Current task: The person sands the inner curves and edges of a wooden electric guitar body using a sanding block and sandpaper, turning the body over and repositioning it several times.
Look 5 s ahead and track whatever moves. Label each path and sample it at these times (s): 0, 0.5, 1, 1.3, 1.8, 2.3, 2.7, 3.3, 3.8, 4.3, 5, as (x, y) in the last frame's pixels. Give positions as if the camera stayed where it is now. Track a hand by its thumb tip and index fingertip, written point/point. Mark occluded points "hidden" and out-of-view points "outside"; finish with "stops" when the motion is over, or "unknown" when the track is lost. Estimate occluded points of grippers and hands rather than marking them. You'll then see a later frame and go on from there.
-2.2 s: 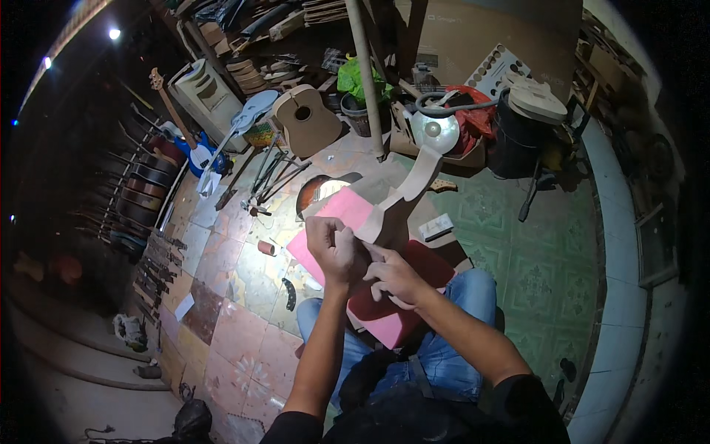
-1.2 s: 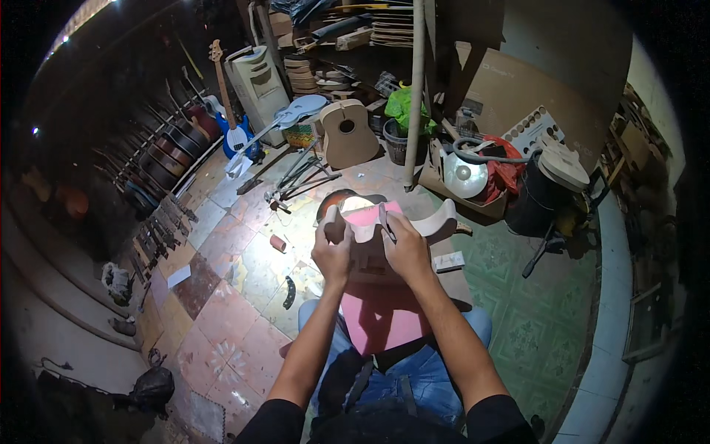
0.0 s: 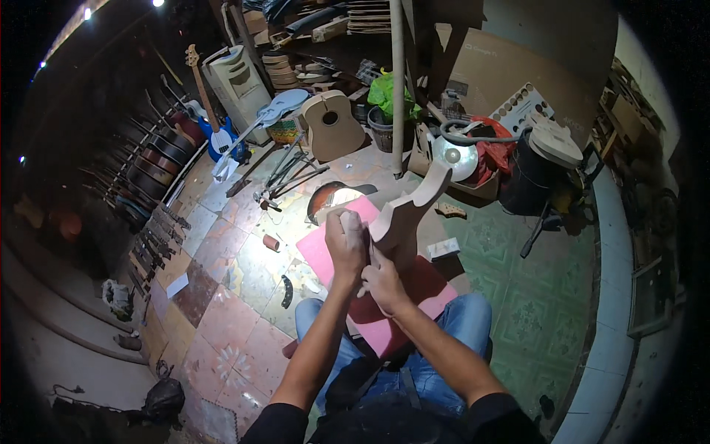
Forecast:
unfinished wooden electric guitar body: (390, 235) (388, 244) (418, 293) (425, 300) (427, 299) (429, 299) (430, 298) (425, 298) (428, 297) (431, 286) (436, 280)
small folded piece of sandpaper: (371, 255) (426, 222) (448, 326) (456, 331) (465, 324) (466, 326) (473, 320) (467, 320) (474, 317) hidden hidden
left hand: (355, 213)/(353, 216) (361, 231)/(354, 232) (440, 351)/(432, 327) (431, 366)/(423, 317) (431, 362)/(421, 317) (402, 337)/(401, 314) (444, 351)/(451, 321) (418, 330)/(411, 314) (404, 324)/(405, 314) (398, 309)/(389, 291) (426, 311)/(418, 279)
right hand: (372, 266)/(367, 238) (421, 244)/(427, 217) (464, 296)/(448, 305) (468, 306)/(457, 312) (475, 302)/(466, 305) (478, 300)/(469, 306) (479, 299)/(471, 302) (480, 290)/(475, 301) (484, 290)/(476, 291) (497, 269)/(487, 265) (495, 262)/(483, 260)

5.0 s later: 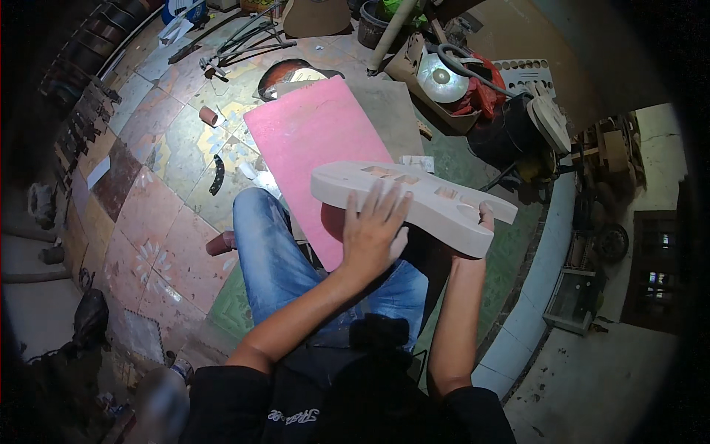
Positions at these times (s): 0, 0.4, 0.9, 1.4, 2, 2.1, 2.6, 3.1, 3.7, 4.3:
unfinished wooden electric guitar body: (408, 198) (405, 196) (404, 198) (406, 197) (403, 196) (402, 194) (401, 196) (394, 198) stops
left hand: (403, 235)/(406, 194) (447, 272)/(459, 231) (392, 252)/(375, 203) (416, 262)/(388, 200) (420, 267)/(398, 201) (437, 292)/(421, 212) (434, 272)/(436, 224) (351, 230)/(341, 190) (360, 235)/(358, 198) (385, 221)/(383, 186)
right hand: (483, 202)/(466, 194) (480, 203)/(463, 195) (479, 201)/(461, 192) (478, 200)/(459, 189) (470, 198)/(451, 187) (465, 197)/(444, 185) (448, 197)/(424, 197) (438, 198)/(419, 203) (432, 208)/(419, 219) (419, 221)/(414, 220)

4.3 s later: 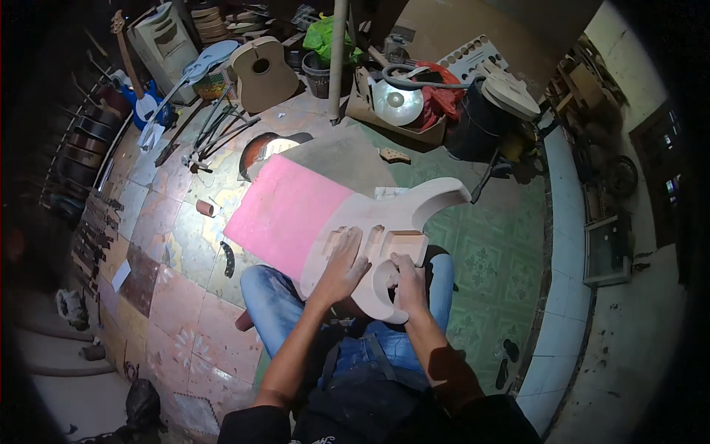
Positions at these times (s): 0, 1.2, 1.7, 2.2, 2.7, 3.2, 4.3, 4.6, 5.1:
unfinished wooden electric guitar body: (366, 246) (360, 233) (355, 227) (353, 227) (351, 223) (352, 217) (355, 214) (348, 215) (341, 222)
small folded piece of sandpaper: hidden (384, 227) (377, 221) (374, 222) (373, 216) (380, 212) (414, 167) (416, 163) (421, 165)
left hand: (368, 265)/(358, 234) (388, 202)/(391, 162) (381, 188)/(376, 153) (377, 185)/(371, 152) (374, 182)/(371, 150) (346, 222)/(335, 189) (361, 265)/(344, 252) (369, 264)/(352, 252) (372, 270)/(356, 254)
right hand: (395, 255)/(391, 255) (342, 252)/(373, 225) (336, 248)/(370, 225) (331, 248)/(364, 226) (333, 242)/(362, 222) (336, 231)/(354, 210) (413, 167)/(425, 167) (405, 166)/(416, 170) (404, 169)/(417, 174)

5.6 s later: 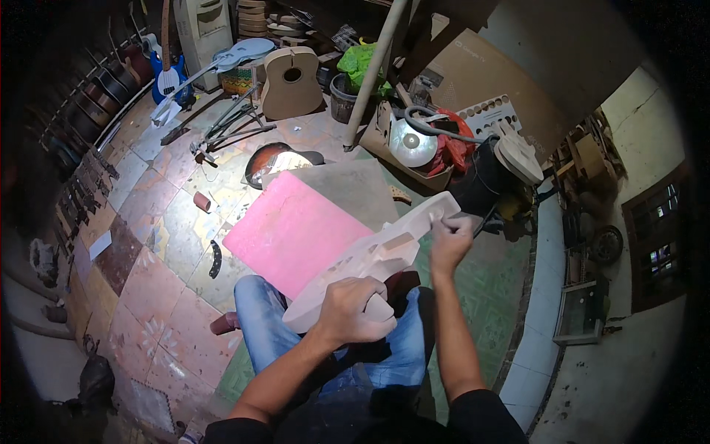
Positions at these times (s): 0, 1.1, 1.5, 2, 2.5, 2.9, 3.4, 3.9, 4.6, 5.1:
unfinished wooden electric guitar body: (368, 260) (372, 260) (374, 261) (369, 259) (371, 255) (376, 252) (381, 253) (384, 253) (376, 248) (377, 245)
small folded piece of sandpaper: (440, 223) (425, 238) (418, 240) (415, 237) (412, 232) (453, 205) (428, 210) (457, 192) (412, 213) (439, 206)
left hand: (389, 314)/(380, 297) (369, 313)/(357, 303) (367, 312)/(355, 300) (368, 309)/(356, 297) (364, 303)/(352, 292) (366, 301)/(354, 289) (371, 304)/(360, 292) (371, 303)/(360, 292) (367, 300)/(353, 288) (368, 295)/(352, 281)
right hand: (430, 218)/(441, 228) (422, 222)/(440, 235) (411, 228)/(429, 241) (412, 224)/(430, 238) (413, 220)/(430, 232) (435, 204)/(450, 216) (411, 209)/(434, 216) (444, 189)/(476, 188) (399, 208)/(440, 191) (439, 195)/(458, 193)

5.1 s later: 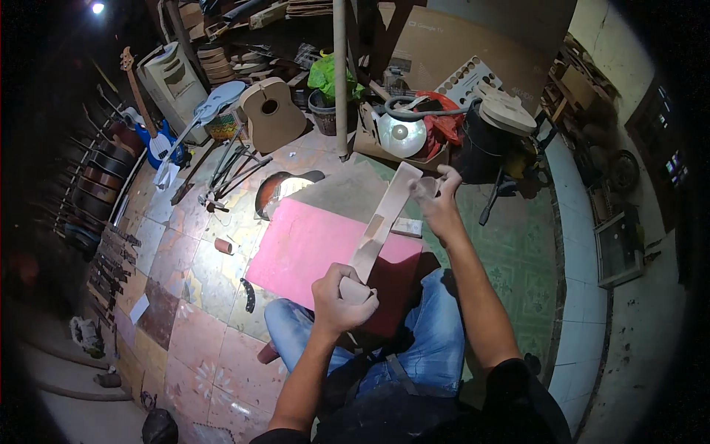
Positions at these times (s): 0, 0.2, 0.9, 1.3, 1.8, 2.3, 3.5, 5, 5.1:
small folded piece of sandpaper: (427, 186) (425, 197) (421, 199) (415, 188) (402, 197) (426, 187) (412, 201) (398, 222) (395, 232)
left hand: (374, 290)/(355, 280) (371, 292)/(353, 283) (383, 290)/(366, 279) (384, 291)/(366, 280) (391, 293)/(374, 283) (398, 300)/(381, 289) (390, 287)/(373, 276) (363, 281)/(345, 271) (357, 280)/(339, 271)
right hand: (421, 176)/(443, 168) (419, 191)/(425, 189) (406, 192)/(425, 203) (401, 188)/(426, 189) (404, 186)/(449, 155) (418, 187)/(468, 156) (402, 193)/(455, 154) (397, 250)/(391, 203) (391, 263)/(386, 212)

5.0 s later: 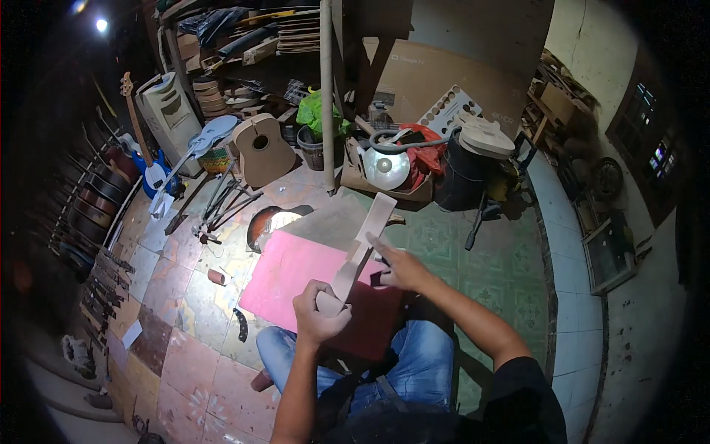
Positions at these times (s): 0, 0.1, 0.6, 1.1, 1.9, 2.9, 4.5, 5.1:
unfinished wooden electric guitar body: (351, 269) (348, 270) (343, 277) (343, 272) (349, 270) (347, 272) (345, 278) (341, 289)
small folded piece of sandpaper: (377, 251) (374, 260) (368, 269) (393, 229) (383, 235) (384, 220) (415, 235) (402, 281)
left hand: (346, 304)/(328, 296) (340, 304)/(324, 296) (325, 303)/(307, 294) (322, 305)/(305, 296) (337, 307)/(323, 299) (334, 307)/(321, 298) (311, 312)/(302, 297) (315, 269)/(270, 257)
right hand: (378, 276)/(370, 234) (372, 289)/(365, 242) (364, 293)/(369, 247) (387, 225)/(396, 223) (368, 232)/(382, 239) (381, 222)/(388, 219) (410, 248)/(402, 222) (381, 287)/(398, 265)

